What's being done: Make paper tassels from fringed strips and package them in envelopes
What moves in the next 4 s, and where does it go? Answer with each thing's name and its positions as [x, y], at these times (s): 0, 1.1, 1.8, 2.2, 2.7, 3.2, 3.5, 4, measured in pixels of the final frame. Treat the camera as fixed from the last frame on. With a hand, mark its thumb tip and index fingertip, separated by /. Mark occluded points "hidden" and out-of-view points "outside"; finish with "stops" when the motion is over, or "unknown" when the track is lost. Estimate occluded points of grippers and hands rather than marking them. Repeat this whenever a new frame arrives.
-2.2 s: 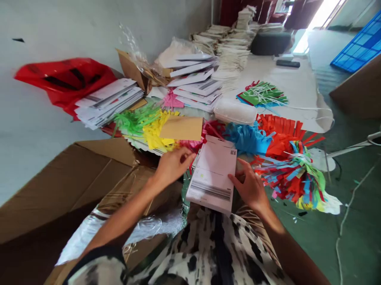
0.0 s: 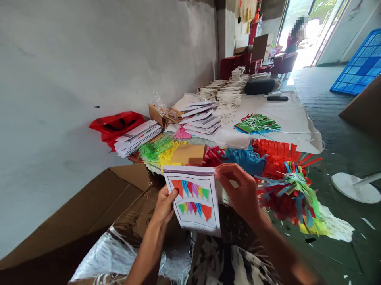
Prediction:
white printed envelope: [193, 200] [209, 213] [204, 222] [207, 197] [227, 174] [223, 170] stops
multicolored paper tassel bundle: [291, 196] [291, 196] [291, 196] [291, 196] [291, 196] [286, 187] [287, 156] [260, 185]
left hand: [179, 190]/[181, 185] [193, 186]/[192, 187] [200, 187]/[193, 196] [241, 169]/[239, 162] [250, 190]/[251, 175] [241, 188]/[239, 189] [246, 188]/[244, 191] [246, 185]/[245, 186]
right hand: [219, 174]/[217, 173] [226, 188]/[224, 182] [229, 209]/[230, 203] [243, 203]/[242, 209] [254, 215]/[251, 218] [309, 179]/[295, 166] [283, 187]/[281, 172] [264, 212]/[253, 200]

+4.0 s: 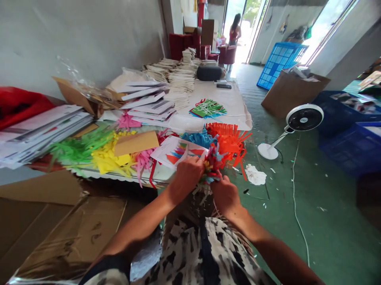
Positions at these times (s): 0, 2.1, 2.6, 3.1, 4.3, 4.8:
white printed envelope: [180, 154] [178, 159] [173, 179] [187, 214] [190, 235] [191, 240]
left hand: [201, 165]/[201, 166] [162, 155]/[167, 148] unknown
right hand: [216, 183]/[208, 177] [218, 184]/[215, 174] [221, 178]/[219, 171] [206, 196]/[206, 177] [202, 216]/[209, 192] [207, 216]/[207, 198]

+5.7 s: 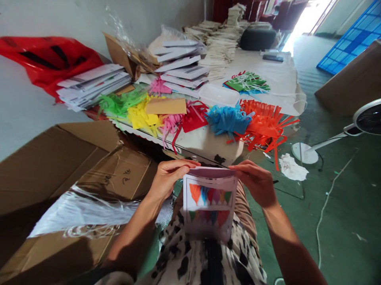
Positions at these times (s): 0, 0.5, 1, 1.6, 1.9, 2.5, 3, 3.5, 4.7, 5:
white printed envelope: [209, 206] [211, 205] [212, 206] [212, 205] [214, 203] [213, 203] [214, 200] [212, 199] stops
left hand: [190, 167]/[193, 166] [196, 169]/[198, 164] [193, 173]/[199, 172] [224, 176]/[218, 177] [226, 173]/[231, 173] [222, 173]/[239, 167] [219, 172]/[238, 171] [216, 172]/[235, 169] [216, 171]/[231, 171] [214, 170]/[231, 169]
right hand: [235, 172]/[230, 168] [237, 175]/[230, 169] [239, 179]/[229, 174] [234, 177]/[223, 173] [231, 179]/[232, 167] [228, 186]/[226, 176] [232, 184]/[228, 178] [231, 183]/[226, 179] [230, 182]/[229, 168] [229, 180]/[228, 167]

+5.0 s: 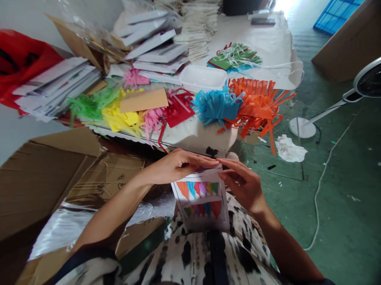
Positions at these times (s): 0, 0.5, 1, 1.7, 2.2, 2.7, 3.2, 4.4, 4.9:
white printed envelope: [201, 199] [199, 199] [199, 199] [197, 200] [198, 199] [197, 198] [196, 200] [193, 202] [199, 198]
left hand: [203, 168]/[221, 165] [218, 165]/[216, 165] [216, 164]/[214, 164] [213, 166]/[210, 166] [215, 163]/[221, 167] [210, 166]/[218, 165] [206, 165]/[214, 168] [209, 168]/[215, 168] [204, 173]/[219, 163]
right hand: [222, 175]/[219, 162] [219, 175]/[216, 161] [219, 174]/[216, 160] [217, 175]/[214, 161] [217, 174]/[221, 151] [216, 175]/[219, 152] [215, 177]/[219, 154] [210, 179]/[215, 153] [218, 177]/[216, 159]

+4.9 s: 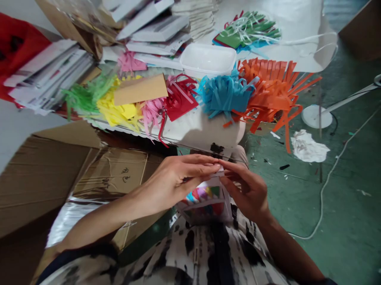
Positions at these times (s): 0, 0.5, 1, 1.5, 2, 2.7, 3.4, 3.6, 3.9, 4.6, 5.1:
white printed envelope: [202, 199] [208, 195] [215, 171] [229, 126] stops
tan glossy sticker sheet: [141, 89] [141, 89] [141, 89] [140, 89] [162, 91] [129, 101] [135, 115] [130, 117] [131, 131] [133, 138] [137, 135]
left hand: [209, 179]/[226, 168] [195, 178]/[210, 169] [212, 118]/[218, 108] [150, 100]/[149, 83] [168, 131]/[168, 106] [37, 58]/[92, 69] [95, 76]/[108, 69] [110, 83]/[125, 82] [113, 83]/[132, 78] [128, 100]/[141, 99] [124, 93]/[138, 93]
right hand: [224, 180]/[223, 160] [226, 176]/[222, 166] [239, 116]/[236, 114] [248, 65]/[251, 59] [154, 58]/[168, 68] [122, 64]/[130, 61] [129, 75]/[139, 80] [136, 72]/[111, 40] [137, 86]/[96, 70] [141, 90]/[112, 89] [149, 85]/[135, 85]

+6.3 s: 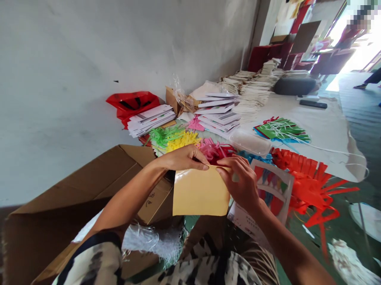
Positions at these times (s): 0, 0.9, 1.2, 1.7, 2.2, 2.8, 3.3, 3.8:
tan glossy sticker sheet: [201, 190] [198, 195] [197, 197] [202, 169] [197, 142] [198, 151] [215, 175] [212, 195]
left hand: [211, 171]/[211, 175] [211, 164]/[206, 170] [211, 166]/[208, 171] [193, 141]/[197, 136] [219, 191]/[214, 170] [204, 162]/[205, 156] [214, 186]/[214, 172] [208, 176]/[201, 184]
right hand: [219, 168]/[215, 165] [221, 168]/[212, 169] [223, 171]/[213, 174] [224, 162]/[223, 162] [223, 153]/[220, 154] [211, 166]/[210, 166] [219, 170]/[215, 163] [214, 170]/[214, 174]

